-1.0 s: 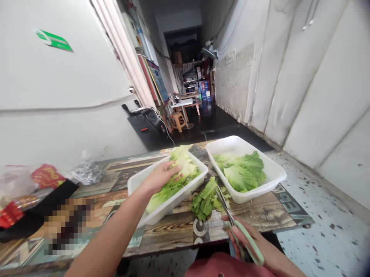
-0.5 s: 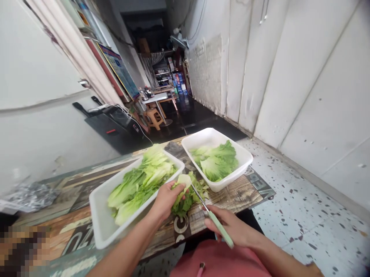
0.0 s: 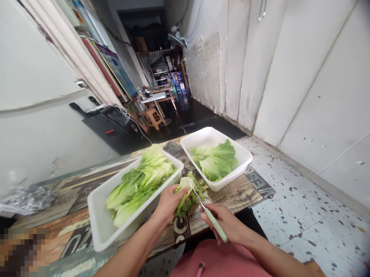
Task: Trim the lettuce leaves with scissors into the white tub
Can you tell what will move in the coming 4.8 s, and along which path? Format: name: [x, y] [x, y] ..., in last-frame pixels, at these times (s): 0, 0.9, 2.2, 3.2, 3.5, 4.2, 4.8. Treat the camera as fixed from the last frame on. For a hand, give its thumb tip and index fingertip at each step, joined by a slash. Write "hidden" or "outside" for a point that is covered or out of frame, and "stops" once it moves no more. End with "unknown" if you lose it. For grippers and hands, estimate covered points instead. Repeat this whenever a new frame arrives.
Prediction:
green-handled scissors: [209, 215] [210, 211] [221, 217] [216, 218] [213, 220] [213, 221] [214, 217]
pale lettuce leaf: [183, 186] [185, 164] hidden hidden hidden hidden hidden
small pale lettuce leaf: hidden hidden hidden hidden hidden [132, 158] [124, 149]
left hand: [192, 188]/[189, 189] [189, 165]/[189, 159] [195, 171]/[195, 174] [155, 173]/[155, 169] [154, 179]/[154, 174] [135, 162]/[132, 162] [125, 152]/[123, 151]
right hand: [198, 217]/[200, 219] [204, 207]/[207, 220] [216, 216]/[211, 220] [210, 219]/[207, 220] [208, 221]/[206, 222] [206, 221]/[204, 222] [208, 220]/[203, 216]

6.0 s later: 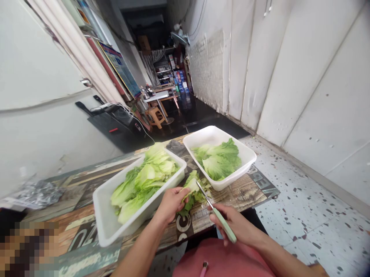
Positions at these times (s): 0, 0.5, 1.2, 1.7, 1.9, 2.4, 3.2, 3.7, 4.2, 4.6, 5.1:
narrow lettuce piece: hidden hidden hidden [152, 161] [175, 188] [188, 197] hidden hidden hidden hidden hidden
light green lettuce leaf: hidden hidden hidden hidden hidden hidden [165, 167] [137, 163] [189, 187] [189, 189] [189, 193]
left hand: [193, 186]/[186, 198] [194, 189]/[188, 199] [142, 182]/[156, 173] [153, 167]/[153, 165] [177, 184]/[181, 187] [189, 202]/[196, 200] [163, 169]/[165, 162] [136, 164]/[137, 163] [192, 184]/[189, 184] [196, 186]/[193, 186] [197, 191]/[193, 194]
right hand: [208, 214]/[209, 217] [210, 209]/[210, 215] [209, 211]/[204, 215] [208, 213]/[202, 215] [205, 222]/[199, 214] [205, 225]/[203, 222] [208, 212]/[204, 215] [205, 217]/[200, 216] [207, 218]/[201, 214] [205, 214]/[208, 220] [207, 219]/[203, 218]

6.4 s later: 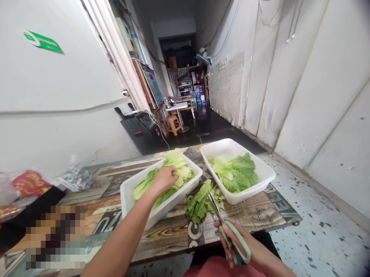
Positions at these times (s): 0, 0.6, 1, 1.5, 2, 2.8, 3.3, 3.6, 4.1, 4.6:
small lettuce piece: [176, 173] [203, 189] [206, 191] hidden hidden hidden hidden hidden hidden hidden
small pale lettuce piece: hidden hidden hidden hidden hidden [185, 172] [210, 191] [208, 195] [217, 157] hidden
left hand: [176, 177]/[178, 175] [210, 188]/[201, 189] [210, 190]/[203, 191] [200, 166]/[201, 157] [174, 184]/[177, 182] [189, 170]/[184, 171] [210, 194]/[210, 195] [210, 197]/[212, 199] [216, 159]/[215, 152] [172, 176]/[178, 170]
right hand: [223, 223]/[216, 227] [223, 227]/[216, 225] [225, 218]/[225, 229] [228, 220]/[221, 226] [223, 223]/[217, 227] [223, 224]/[216, 227] [225, 224]/[218, 223] [222, 221]/[223, 230] [224, 222]/[223, 237] [221, 223]/[214, 228]

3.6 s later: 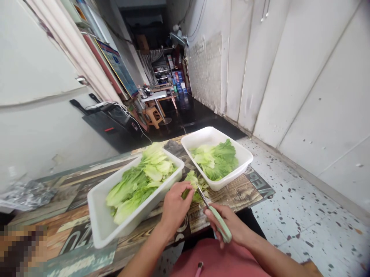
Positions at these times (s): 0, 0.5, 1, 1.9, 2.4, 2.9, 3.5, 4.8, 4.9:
small pale lettuce piece: [190, 187] [195, 147] hidden hidden hidden hidden hidden hidden hidden
small light green lettuce leaf: hidden hidden [158, 168] [187, 188] [192, 195] [194, 143] hidden hidden hidden
left hand: [192, 189]/[194, 191] [194, 150]/[193, 142] [151, 174]/[158, 166] [191, 187]/[184, 190] [195, 194]/[187, 195] [195, 159]/[191, 144] [157, 172]/[167, 161] [162, 172]/[154, 184] [168, 173]/[159, 188]
right hand: [204, 212]/[206, 219] [206, 212]/[207, 225] [203, 213]/[199, 217] [204, 212]/[207, 219] [207, 210]/[207, 217] [208, 207]/[202, 212] [207, 211]/[203, 215] [205, 217]/[200, 216] [206, 219]/[200, 217]

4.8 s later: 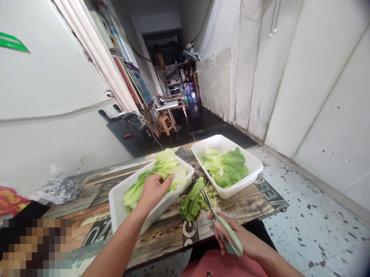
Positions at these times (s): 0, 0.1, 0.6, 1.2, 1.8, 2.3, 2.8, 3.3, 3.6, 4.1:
broad pale lettuce leaf: [176, 176] [180, 177] [195, 193] [197, 197] [211, 159] stops
long pale lettuce leaf: hidden hidden hidden hidden hidden [168, 161] [166, 154] [194, 190] [195, 193] [197, 193]
left hand: [174, 176]/[167, 187] [180, 178]/[171, 191] [196, 192]/[196, 195] [199, 195]/[198, 198] [193, 167]/[192, 156] [168, 174]/[175, 170] [167, 155]/[165, 161] [194, 188]/[193, 186] [197, 190]/[196, 190] [195, 190]/[194, 193]
right hand: [214, 222]/[208, 222] [214, 224]/[208, 224] [213, 218]/[209, 221] [212, 215]/[210, 220] [217, 213]/[211, 218] [214, 215]/[209, 220] [213, 218]/[207, 222] [214, 220]/[208, 215] [210, 224]/[208, 217] [212, 227]/[209, 216]

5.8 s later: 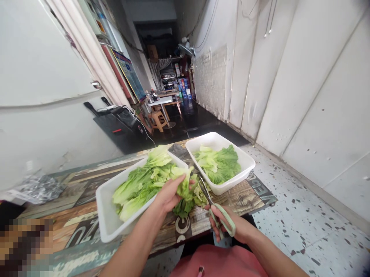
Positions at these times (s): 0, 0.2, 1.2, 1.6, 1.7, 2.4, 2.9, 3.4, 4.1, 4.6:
long pale lettuce leaf: [186, 184] [197, 152] [213, 167] stops
tiny lettuce piece: hidden hidden [171, 169] [194, 184] [195, 185] hidden hidden hidden hidden hidden
green lettuce scrap: hidden hidden hidden hidden hidden hidden [160, 169] [146, 157] [187, 227] [187, 227]
ruffled green lettuce leaf: hidden hidden hidden hidden hidden hidden hidden hidden [159, 157] [193, 189]
left hand: [189, 174]/[190, 176] [198, 158]/[199, 155] [170, 164]/[168, 162] [197, 184]/[193, 182] [199, 186]/[194, 184] [184, 155]/[185, 144] [160, 173]/[165, 170] [151, 158]/[153, 153] [152, 159]/[150, 150] [189, 188]/[185, 182]
right hand: [211, 203]/[209, 215] [211, 202]/[206, 210] [208, 209]/[202, 212] [209, 211]/[203, 213] [209, 208]/[204, 213] [213, 204]/[207, 210] [210, 207]/[205, 211] [207, 210]/[201, 214] [208, 211]/[203, 213] [212, 212]/[205, 210]

